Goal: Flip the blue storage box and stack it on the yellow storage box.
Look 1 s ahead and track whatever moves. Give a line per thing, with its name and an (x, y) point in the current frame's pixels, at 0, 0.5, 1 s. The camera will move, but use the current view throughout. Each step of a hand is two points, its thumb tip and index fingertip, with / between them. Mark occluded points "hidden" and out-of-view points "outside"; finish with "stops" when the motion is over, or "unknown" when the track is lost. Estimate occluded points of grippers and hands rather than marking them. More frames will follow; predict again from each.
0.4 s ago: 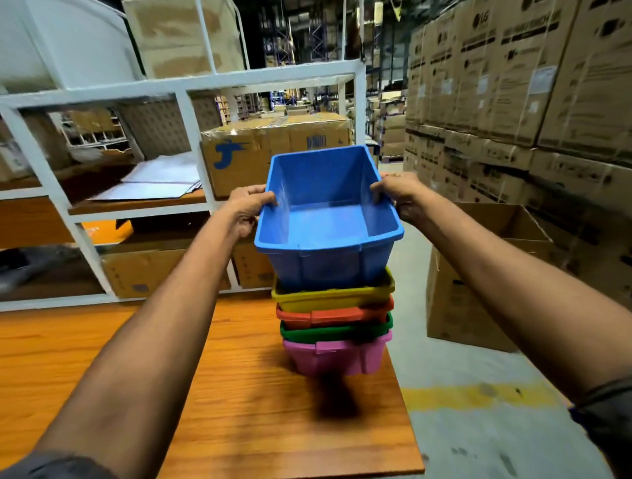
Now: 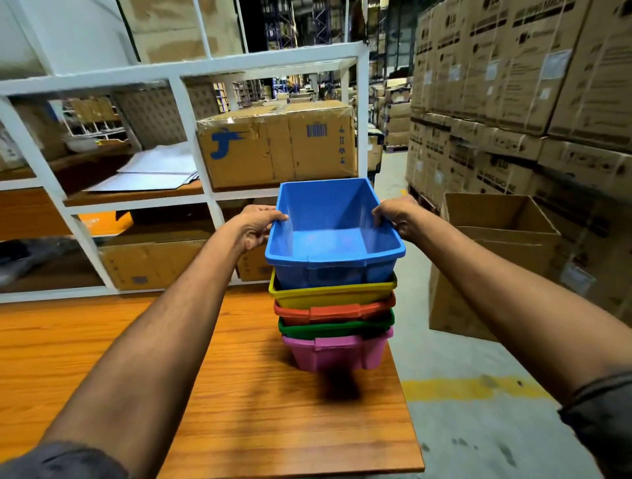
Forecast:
left hand: (288, 221)/(288, 216) (286, 228)/(286, 227) (284, 230)/(282, 233)

